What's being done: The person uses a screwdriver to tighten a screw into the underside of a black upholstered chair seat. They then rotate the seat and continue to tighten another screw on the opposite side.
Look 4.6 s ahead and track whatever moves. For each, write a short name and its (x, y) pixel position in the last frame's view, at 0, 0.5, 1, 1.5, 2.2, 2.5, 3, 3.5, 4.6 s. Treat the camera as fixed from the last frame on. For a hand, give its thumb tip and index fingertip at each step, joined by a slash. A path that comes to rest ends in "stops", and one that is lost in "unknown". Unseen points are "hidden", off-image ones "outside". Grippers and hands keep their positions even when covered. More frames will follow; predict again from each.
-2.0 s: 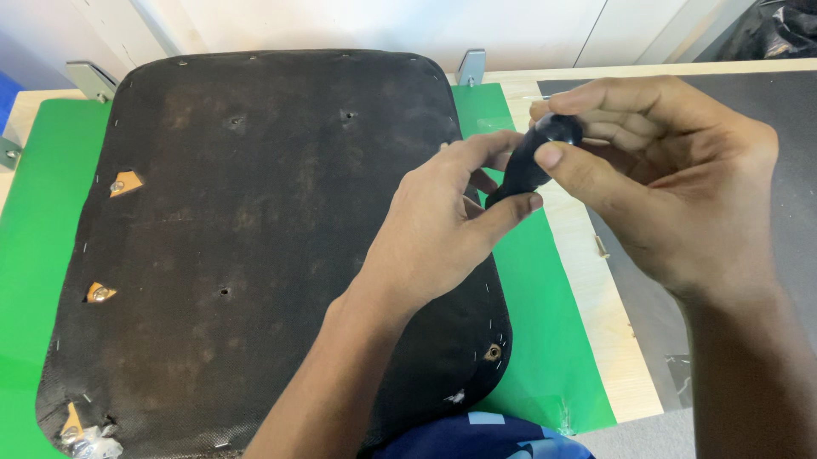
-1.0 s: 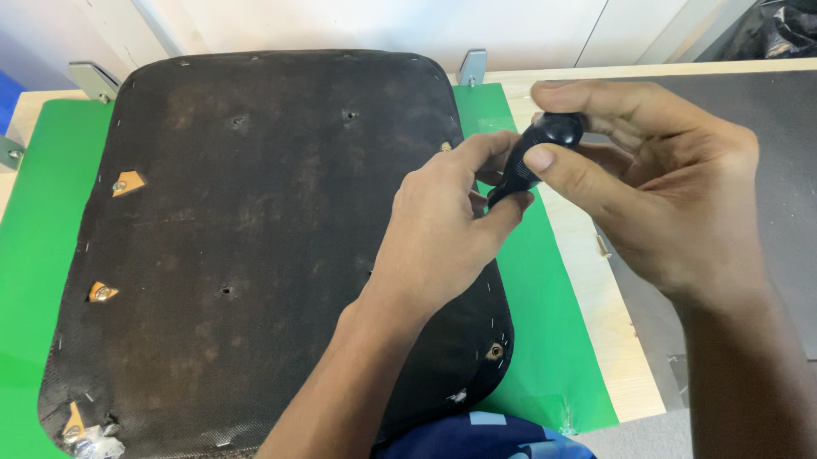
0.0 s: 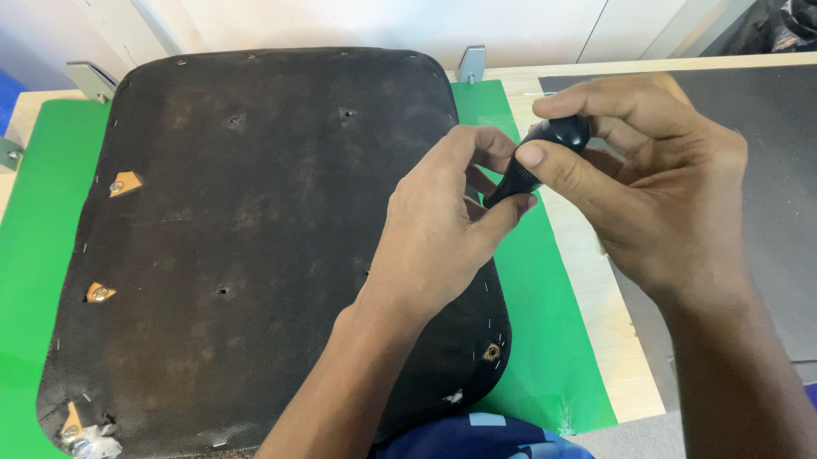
black-handled screwdriver: (521, 173) (525, 166) (518, 169) (513, 176) (533, 173) (516, 165) (517, 162) (513, 159) (508, 158)
left hand: (533, 201)/(506, 157) (541, 192)/(529, 132) (545, 189)/(523, 127) (541, 191)/(506, 147) (560, 193)/(529, 132) (559, 178)/(526, 111) (542, 174)/(524, 125) (531, 187)/(513, 121) (531, 185)/(500, 132)
right hand: (532, 155)/(547, 107) (554, 165)/(563, 93) (546, 166)/(562, 103) (533, 161)/(548, 104) (541, 138)/(562, 80) (537, 155)/(551, 66) (537, 145)/(563, 92) (542, 164)/(542, 112) (529, 157)/(537, 104)

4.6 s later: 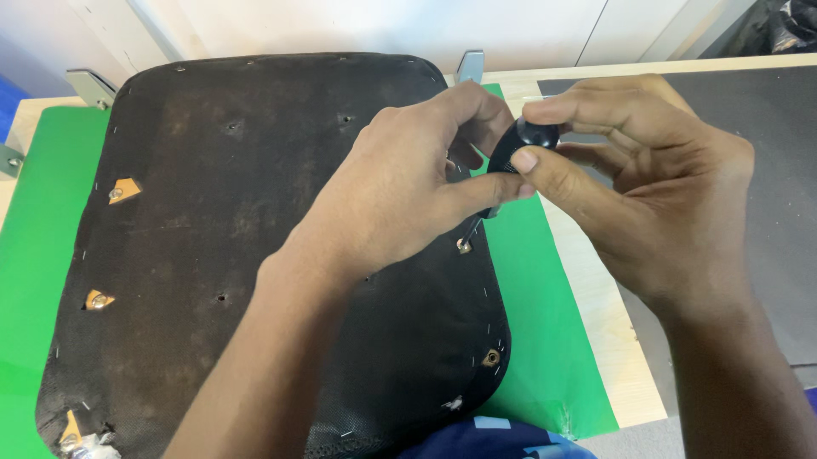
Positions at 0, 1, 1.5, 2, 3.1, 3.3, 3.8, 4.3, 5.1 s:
black-handled screwdriver: (506, 161) (507, 156) (508, 152) (517, 145) (518, 156) (511, 151) (513, 155) (519, 151) (519, 155)
left hand: (529, 188)/(498, 134) (533, 170)/(504, 140) (521, 163)/(518, 140) (534, 166)/(528, 126) (540, 183)/(523, 124) (529, 174)/(518, 138) (528, 184)/(514, 137) (542, 172)/(541, 106) (531, 181)/(530, 127)
right hand: (527, 160)/(534, 107) (523, 147)/(545, 98) (526, 147)/(540, 98) (539, 147)/(553, 99) (540, 153)/(545, 96) (527, 149)/(542, 99) (532, 159)/(544, 91) (536, 153)/(551, 86) (543, 142)/(550, 95)

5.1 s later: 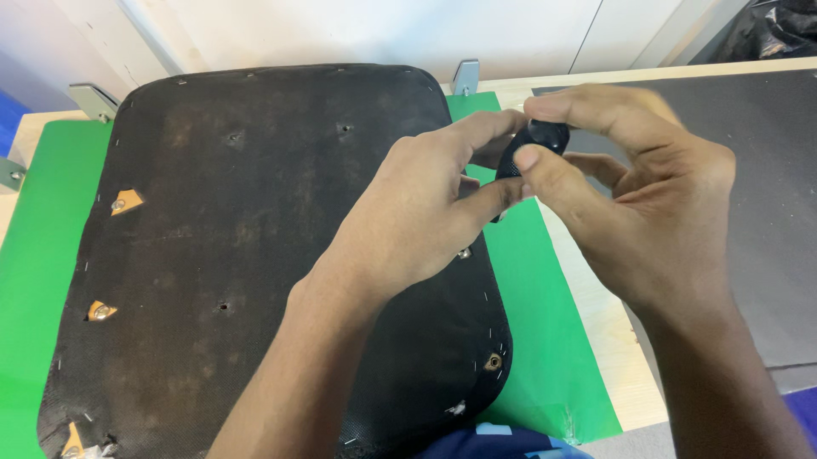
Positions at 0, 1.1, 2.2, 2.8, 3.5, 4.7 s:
black-handled screwdriver: (511, 164) (514, 166) (513, 172) (506, 175) (507, 182) (514, 180)
left hand: (523, 190)/(522, 138) (532, 196)/(517, 134) (533, 192)/(511, 130) (544, 190)/(509, 143) (548, 190)/(523, 133) (551, 197)/(523, 149)
right hand: (532, 152)/(537, 107) (534, 164)/(543, 109) (526, 154)/(546, 103) (519, 155)/(537, 107) (523, 170)/(530, 115) (534, 150)/(549, 114)

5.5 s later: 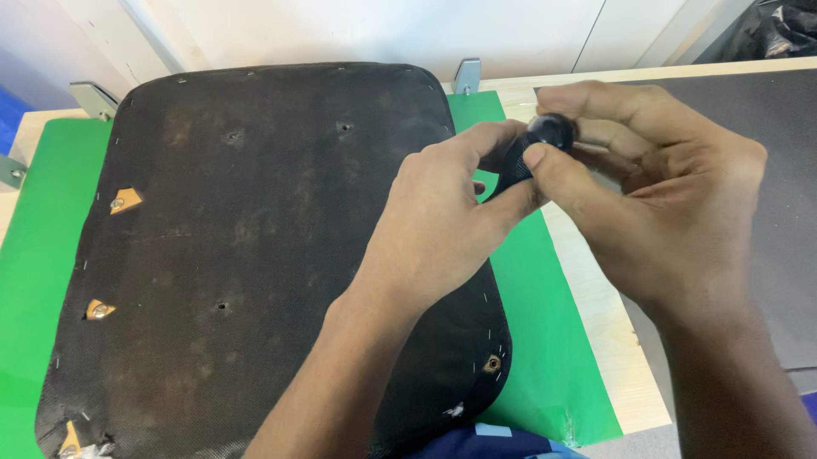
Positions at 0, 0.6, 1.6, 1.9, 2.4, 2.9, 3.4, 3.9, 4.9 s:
left hand: (541, 186)/(524, 139) (546, 174)/(528, 136) (541, 182)/(527, 141) (542, 183)/(529, 134) (534, 189)/(518, 126) (530, 180)/(525, 120) (531, 199)/(514, 147) (530, 198)/(512, 143) (531, 199)/(517, 139)
right hand: (544, 146)/(555, 93) (547, 134)/(564, 91) (545, 142)/(567, 102) (549, 140)/(570, 105) (543, 141)/(567, 106) (550, 141)/(573, 98) (529, 159)/(544, 110) (526, 172)/(538, 113) (540, 157)/(555, 109)

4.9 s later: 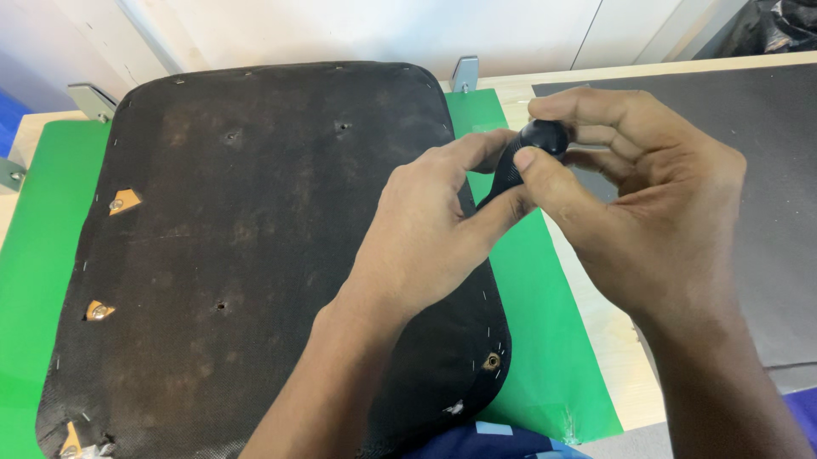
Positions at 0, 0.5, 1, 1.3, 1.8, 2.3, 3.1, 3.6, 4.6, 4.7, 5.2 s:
left hand: (526, 197)/(511, 137) (531, 193)/(508, 143) (530, 193)/(510, 140) (543, 181)/(520, 130) (534, 185)/(514, 139) (530, 186)/(509, 142) (535, 176)/(533, 137) (529, 191)/(515, 137) (529, 202)/(509, 155) (534, 200)/(517, 151) (528, 207)/(504, 149)
right hand: (534, 155)/(547, 106) (524, 150)/(551, 102) (531, 146)/(557, 98) (552, 145)/(565, 86) (549, 140)/(571, 87) (540, 132)/(566, 96) (527, 150)/(555, 105) (541, 154)/(549, 105) (532, 161)/(550, 113) (547, 160)/(551, 111) (530, 160)/(552, 113)

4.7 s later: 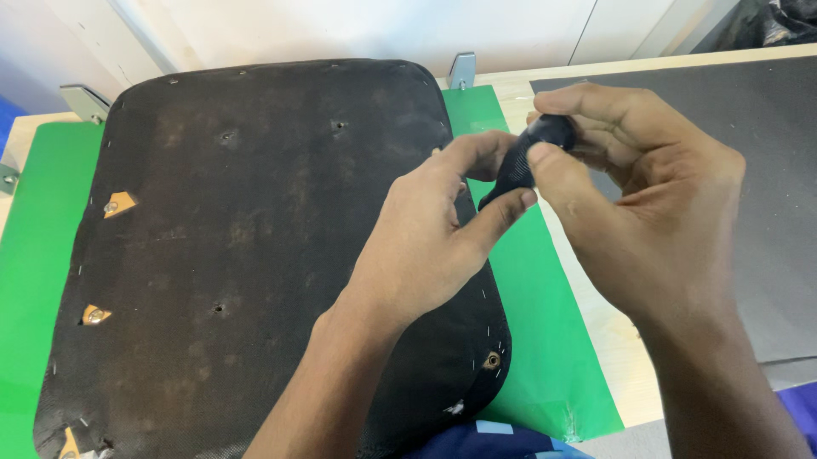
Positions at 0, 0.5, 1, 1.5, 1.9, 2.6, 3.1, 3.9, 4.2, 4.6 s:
left hand: (535, 195)/(518, 145) (529, 203)/(505, 143) (530, 207)/(501, 163) (516, 197)/(503, 143) (527, 179)/(506, 125) (528, 193)/(504, 148) (525, 179)/(509, 128) (524, 186)/(504, 139) (532, 183)/(507, 129) (535, 187)/(508, 137)
right hand: (548, 153)/(552, 104) (531, 155)/(553, 106) (528, 145)/(545, 106) (515, 151)/(543, 99) (536, 151)/(548, 92) (526, 141)/(531, 99) (536, 144)/(553, 90) (525, 148)/(553, 94) (527, 143)/(542, 97) (526, 144)/(535, 105)

